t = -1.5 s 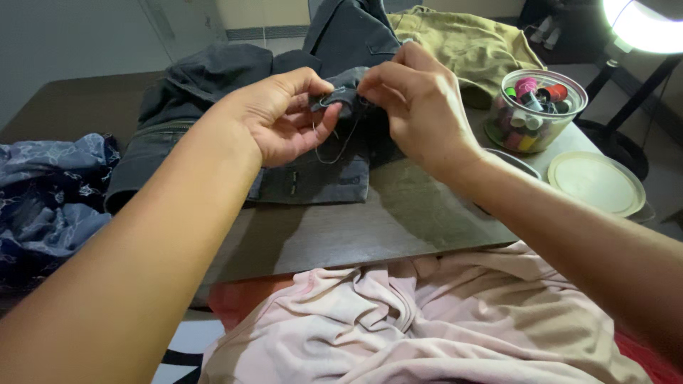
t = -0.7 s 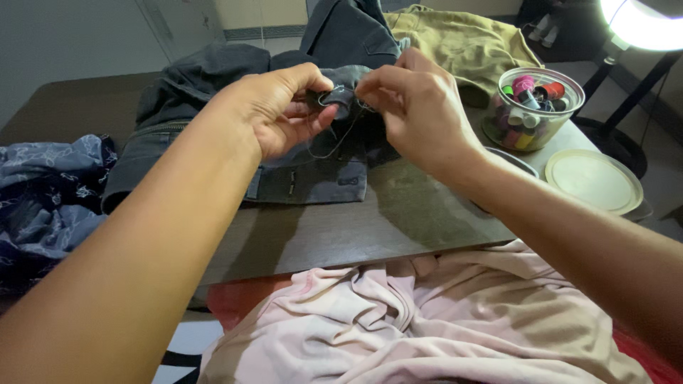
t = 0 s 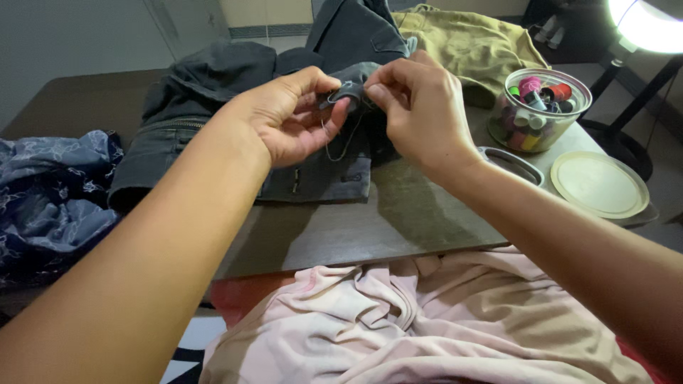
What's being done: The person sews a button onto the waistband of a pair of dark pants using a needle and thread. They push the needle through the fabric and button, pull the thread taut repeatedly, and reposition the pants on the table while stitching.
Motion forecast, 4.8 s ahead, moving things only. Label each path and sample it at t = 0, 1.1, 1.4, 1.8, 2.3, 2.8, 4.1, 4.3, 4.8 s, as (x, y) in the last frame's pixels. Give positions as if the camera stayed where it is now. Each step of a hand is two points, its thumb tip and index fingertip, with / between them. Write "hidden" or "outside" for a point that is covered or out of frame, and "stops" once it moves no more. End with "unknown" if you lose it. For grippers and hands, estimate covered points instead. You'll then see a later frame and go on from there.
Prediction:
sewing needle with white thread: (362, 91) (352, 104) (343, 82) (345, 87) (380, 54) (369, 105) (378, 107) (369, 106) (376, 103)
left hand: (336, 83)/(328, 88) (342, 93)/(339, 97) (346, 97)/(339, 103) (348, 109)/(339, 104) (327, 110)/(320, 116) (304, 115)/(293, 131) (273, 94)/(277, 94) (311, 95)/(314, 86) (296, 66)/(308, 48)
right hand: (374, 93)/(376, 90) (369, 85)/(371, 79) (349, 78)/(350, 78) (349, 76)/(349, 83) outside/(408, 4) (371, 70)/(373, 69) (394, 63)/(395, 71) (381, 76)/(386, 87) (377, 66)/(377, 74)

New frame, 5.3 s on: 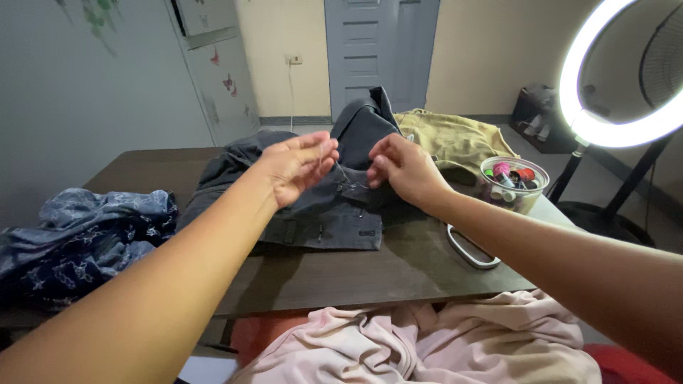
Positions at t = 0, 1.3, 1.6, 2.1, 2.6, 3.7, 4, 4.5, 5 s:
sewing needle with white thread: (369, 179) (392, 196) (390, 186) (388, 190) (415, 189) (381, 195) (370, 188) (365, 183) (458, 275)
left hand: (324, 143)/(326, 136) (329, 189)/(319, 187) (366, 163)/(357, 166) (343, 165)/(334, 176) (331, 180)/(324, 181) (340, 156)/(337, 167) (341, 156)/(337, 167) (338, 157)/(335, 165) (329, 141)/(326, 147)
right hand: (379, 157)/(374, 156) (401, 179)/(400, 173) (400, 178)/(400, 173) (396, 175)/(397, 171) (424, 179)/(424, 178) (390, 199)/(386, 196) (375, 187)/(378, 180) (378, 185)/(373, 177) (470, 251)/(461, 252)

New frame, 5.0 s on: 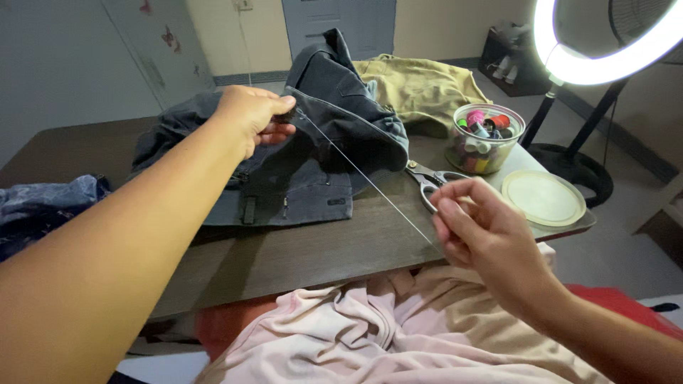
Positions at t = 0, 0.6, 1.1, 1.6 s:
sewing needle with white thread: (433, 229) (448, 224) (326, 130) (327, 129)
left hand: (290, 99)/(287, 106) (288, 105)/(287, 109) (299, 94)/(295, 101) (308, 100)/(304, 108)
right hand: (445, 204)/(435, 206) (452, 215)/(450, 219) (324, 126)/(332, 124) (328, 128)/(333, 125)

